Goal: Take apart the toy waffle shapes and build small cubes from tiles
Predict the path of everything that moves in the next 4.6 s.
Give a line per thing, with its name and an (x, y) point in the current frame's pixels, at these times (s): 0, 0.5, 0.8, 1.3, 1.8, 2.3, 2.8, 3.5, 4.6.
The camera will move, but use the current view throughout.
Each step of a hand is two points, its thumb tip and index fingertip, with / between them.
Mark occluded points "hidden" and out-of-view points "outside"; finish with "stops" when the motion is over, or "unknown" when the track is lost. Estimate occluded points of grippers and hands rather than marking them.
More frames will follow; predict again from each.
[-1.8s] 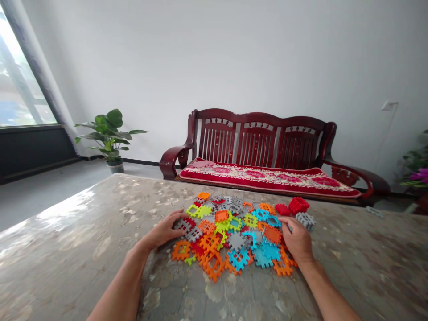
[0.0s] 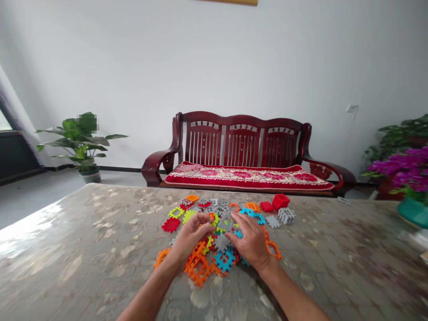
gray lattice waffle tile: (218, 229) (293, 210) (291, 211) (288, 213) stops
gray waffle tile: (207, 223) (148, 218) (152, 220) (156, 220) (160, 220) (161, 221) hidden hidden hidden
solid red waffle tile: (171, 225) (171, 225) (171, 225) (171, 225) (171, 225) (171, 225) (168, 224) (164, 222) (197, 229)
left hand: (211, 223)/(208, 220) (155, 217)/(154, 213) (158, 219)/(159, 215) (159, 220)/(161, 217) (159, 221)/(162, 217) (164, 221)/(166, 218) (174, 229)/(172, 219) (171, 218)/(173, 221) (188, 220)/(190, 212)
right hand: (229, 231)/(232, 213) (289, 211)/(296, 205) (288, 213)/(297, 208) (287, 214)/(295, 210) (286, 216)/(295, 210) (285, 214)/(285, 208) (263, 221)/(260, 219) stops

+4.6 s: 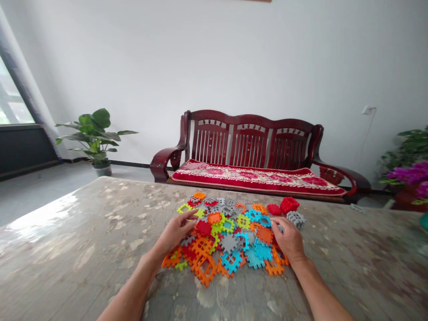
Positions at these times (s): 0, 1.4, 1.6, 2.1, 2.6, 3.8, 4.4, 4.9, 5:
solid red waffle tile: (203, 227) (204, 225) (238, 205) (274, 206) stops
left hand: (195, 218)/(197, 210) (176, 219)/(180, 218) stops
right hand: (273, 222)/(270, 221) (208, 234)/(205, 208) (240, 213)/(238, 194) (284, 208)/(271, 193) (277, 215)/(268, 198) (228, 252)/(222, 239) (220, 249)/(217, 234) (220, 246)/(216, 233) (223, 244)/(218, 229)

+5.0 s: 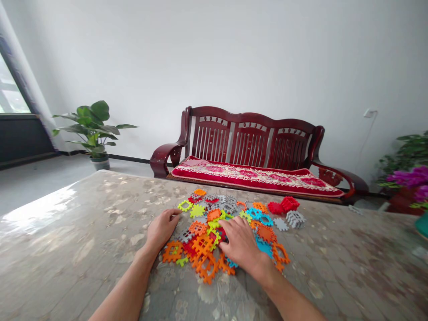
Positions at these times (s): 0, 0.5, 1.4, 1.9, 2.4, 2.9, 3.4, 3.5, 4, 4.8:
red window waffle tile: (223, 235) (254, 223) (264, 230) (266, 230) (285, 202) (296, 196) (294, 198) stops
right hand: (224, 240)/(219, 226) (262, 229)/(255, 209) (270, 240)/(260, 218) (272, 239)/(261, 223) (285, 210)/(282, 197) (298, 202)/(293, 192) (297, 203)/(291, 193) (296, 203)/(291, 194) (295, 204)/(289, 194) (288, 204)/(290, 194)

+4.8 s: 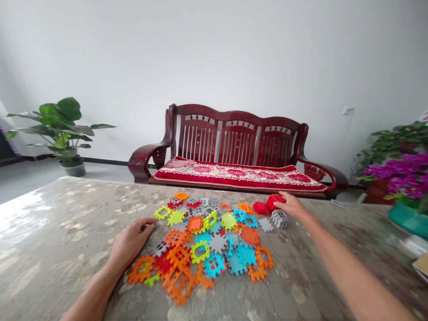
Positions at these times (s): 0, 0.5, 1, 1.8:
right hand: (274, 203)/(276, 192) (275, 199)/(277, 189) (232, 249)/(228, 223) (227, 236)/(223, 227)

